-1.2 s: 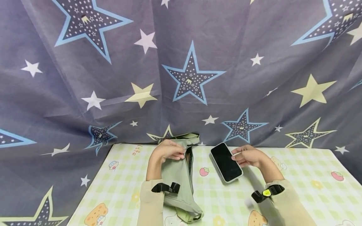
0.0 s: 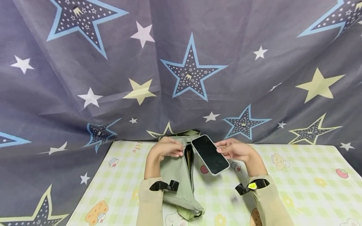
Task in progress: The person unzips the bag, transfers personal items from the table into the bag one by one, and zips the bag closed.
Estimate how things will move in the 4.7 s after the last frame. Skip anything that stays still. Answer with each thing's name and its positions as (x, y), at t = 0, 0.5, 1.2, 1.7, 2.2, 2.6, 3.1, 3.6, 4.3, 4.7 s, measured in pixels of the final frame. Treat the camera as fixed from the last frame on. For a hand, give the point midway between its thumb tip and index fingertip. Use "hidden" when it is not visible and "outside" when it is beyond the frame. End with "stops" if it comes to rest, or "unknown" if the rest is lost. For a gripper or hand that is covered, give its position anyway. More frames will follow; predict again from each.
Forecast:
black smartphone in a pale case: (210, 154) (206, 160) (203, 163) (200, 164) (198, 167) (196, 167) stops
right hand: (211, 149) (208, 153) (203, 156) (199, 157) (196, 158) (192, 158) stops

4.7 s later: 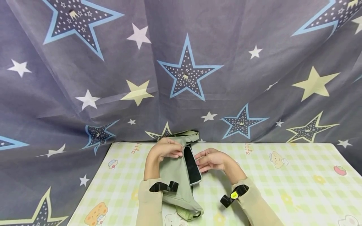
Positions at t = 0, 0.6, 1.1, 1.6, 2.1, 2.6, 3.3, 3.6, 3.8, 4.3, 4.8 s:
right hand: (190, 161) (189, 161) (187, 162) (187, 160) (185, 162) stops

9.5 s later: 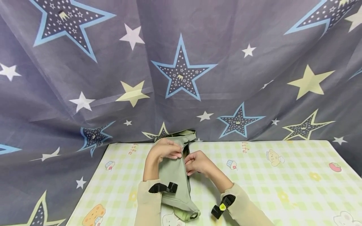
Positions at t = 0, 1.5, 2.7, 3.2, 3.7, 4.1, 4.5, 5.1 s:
left hand: (178, 149) (177, 138) (174, 134) (177, 135) (176, 136) (175, 135) (171, 132) (166, 125)
right hand: (179, 167) (189, 155) (182, 197) (181, 201) (178, 202) (178, 202) (184, 200) (185, 194)

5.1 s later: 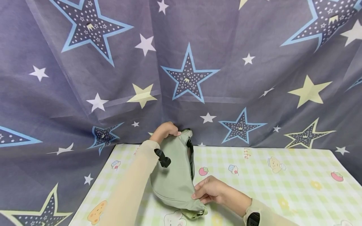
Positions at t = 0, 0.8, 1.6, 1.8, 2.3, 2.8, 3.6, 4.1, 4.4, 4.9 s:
sage green zippered waist bag: (175, 174) (197, 165) (211, 150) (211, 150) (210, 150) (211, 151) (212, 153) stops
left hand: (171, 128) (172, 130) (172, 132) (172, 135) (172, 138) (176, 131) (173, 134) stops
right hand: (188, 192) (214, 172) (235, 139) (235, 139) (233, 139) (233, 142) (235, 143) stops

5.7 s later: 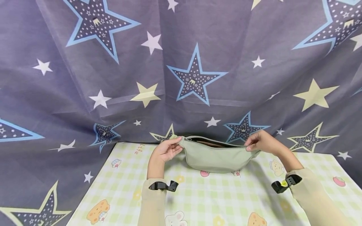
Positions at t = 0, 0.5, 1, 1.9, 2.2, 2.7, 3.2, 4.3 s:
right hand: (239, 148) (239, 147) (239, 147) (237, 144) (224, 137) (200, 135) (191, 138) (188, 138)

